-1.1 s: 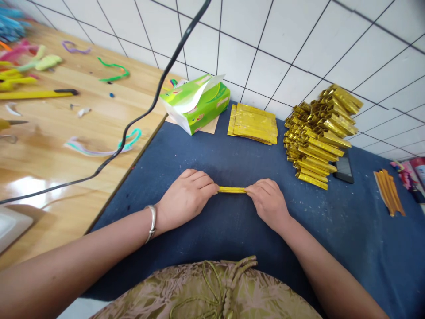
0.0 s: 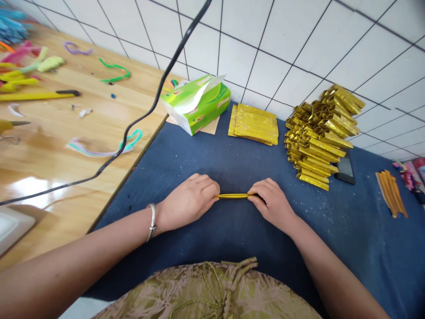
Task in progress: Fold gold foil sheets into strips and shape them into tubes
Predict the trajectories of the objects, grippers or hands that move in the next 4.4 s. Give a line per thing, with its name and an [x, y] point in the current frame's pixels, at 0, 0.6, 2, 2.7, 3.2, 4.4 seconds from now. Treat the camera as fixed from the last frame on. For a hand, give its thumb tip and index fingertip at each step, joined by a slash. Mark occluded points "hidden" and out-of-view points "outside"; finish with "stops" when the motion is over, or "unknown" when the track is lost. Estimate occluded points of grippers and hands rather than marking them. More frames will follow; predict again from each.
folded gold foil strip: [233, 196] [252, 186] [253, 179] [255, 181] [257, 179] [254, 173]
left hand: [217, 197]/[215, 197] [245, 186]/[242, 186] [247, 178]/[245, 180] [250, 180]/[247, 180] [248, 176]/[250, 176] [243, 167]/[239, 166]
right hand: [250, 197]/[248, 195] [260, 189]/[257, 187] [256, 182]/[251, 177] [257, 184]/[254, 180] [265, 186]/[262, 183] [265, 186]/[270, 189]

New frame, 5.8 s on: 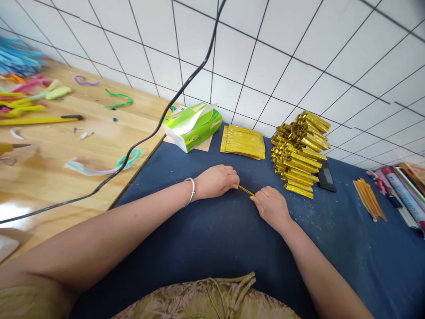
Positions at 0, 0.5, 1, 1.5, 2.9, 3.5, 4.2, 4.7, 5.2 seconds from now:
folded gold foil strip: [245, 191] [247, 190] [246, 185] [241, 182] [240, 181] [239, 174] stops
left hand: [239, 187]/[236, 186] [240, 188]/[236, 190] [238, 187]/[238, 188] [236, 181]/[235, 183] [236, 180]/[235, 182] [233, 171]/[232, 171] [227, 164]/[227, 164] [228, 163]/[228, 164] [231, 168]/[230, 168]
right hand: [253, 198]/[258, 203] [254, 195]/[256, 195] [246, 190]/[244, 188] [243, 183]/[243, 187] [242, 182]/[244, 187] [249, 180]/[248, 179] [253, 178]/[254, 178] [253, 178]/[256, 183] [250, 180]/[255, 185]

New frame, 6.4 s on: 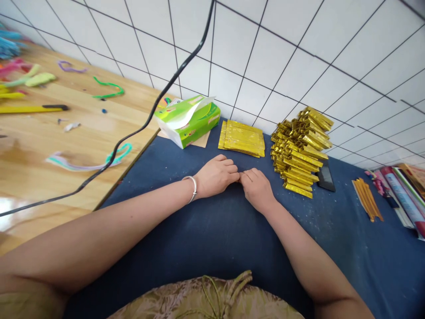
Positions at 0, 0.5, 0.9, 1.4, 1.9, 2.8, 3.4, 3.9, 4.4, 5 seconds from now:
left hand: [235, 179]/[233, 180] [234, 173]/[232, 174] [234, 178]/[232, 180] [230, 173]/[234, 174] [229, 166]/[231, 167] [228, 155]/[227, 159] [224, 155]/[226, 156] [221, 161]/[220, 163] [229, 168]/[228, 167] [235, 178]/[232, 179]
right hand: [242, 180]/[240, 180] [246, 178]/[244, 177] [241, 180]/[242, 184] [246, 179]/[243, 178] [249, 178]/[246, 175] [239, 191]/[249, 202] [245, 182]/[250, 188] [248, 180]/[253, 184] [248, 179]/[252, 183] [241, 180]/[243, 178]

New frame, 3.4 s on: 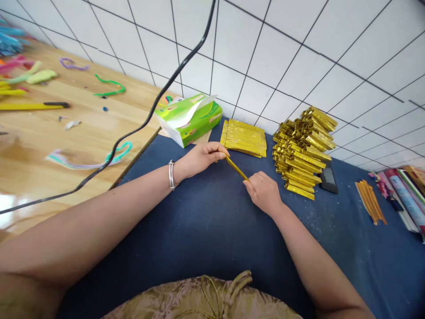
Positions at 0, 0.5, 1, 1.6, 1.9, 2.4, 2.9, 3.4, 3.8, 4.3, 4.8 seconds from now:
folded gold foil strip: [237, 168] [236, 170] [239, 172] [241, 176] [243, 181] [241, 177] [243, 176] [243, 176] [243, 172] [244, 177] [242, 182]
left hand: [225, 155]/[227, 156] [222, 161]/[221, 163] [230, 168]/[230, 167] [236, 178]/[233, 179] [235, 183]/[235, 184] [238, 175]/[236, 176] [240, 178]/[238, 178] [240, 177]/[238, 177] [238, 170]/[238, 170] [239, 177]/[239, 178] [239, 182]/[235, 184]
right hand: [246, 183]/[251, 189] [249, 180]/[254, 185] [250, 179]/[253, 183] [242, 181]/[245, 178] [244, 184]/[245, 189] [247, 180]/[243, 176] [248, 179]/[245, 178] [247, 181]/[244, 178] [249, 179]/[247, 176] [247, 181]/[245, 179] [245, 184]/[245, 189]

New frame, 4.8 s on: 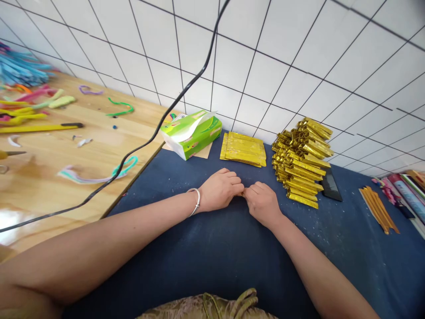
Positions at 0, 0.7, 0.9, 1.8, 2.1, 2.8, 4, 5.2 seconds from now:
folded gold foil strip: [243, 191] [243, 183] [242, 184] [240, 176] [240, 177] [241, 177] [240, 189] [242, 189]
left hand: [240, 191]/[235, 194] [235, 181]/[236, 183] [235, 180]/[236, 183] [226, 170]/[227, 170] [225, 169]/[225, 171] [227, 171]/[224, 172] [237, 189]/[233, 190] [237, 187]/[235, 188]
right hand: [245, 193]/[247, 198] [251, 189]/[249, 187] [251, 189]/[249, 189] [253, 186]/[254, 189] [253, 186]/[254, 191] [254, 186]/[253, 188] [241, 192]/[243, 194] [244, 190]/[245, 193]

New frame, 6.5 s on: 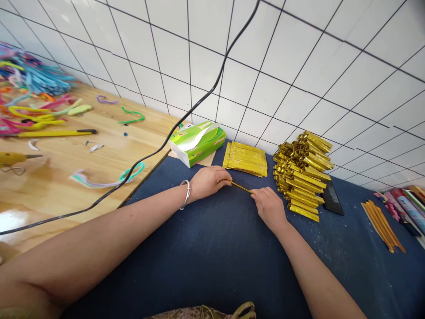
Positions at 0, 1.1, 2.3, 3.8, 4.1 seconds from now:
folded gold foil strip: [241, 187] [241, 187] [243, 199] [243, 185] [245, 185]
left hand: [231, 183]/[231, 182] [228, 179]/[227, 181] [240, 200]/[236, 202] [231, 179]/[234, 178] [233, 180]/[234, 177]
right hand: [254, 196]/[251, 193] [255, 196]/[255, 199] [246, 201]/[246, 205] [256, 195]/[253, 191] [256, 195]/[253, 188]

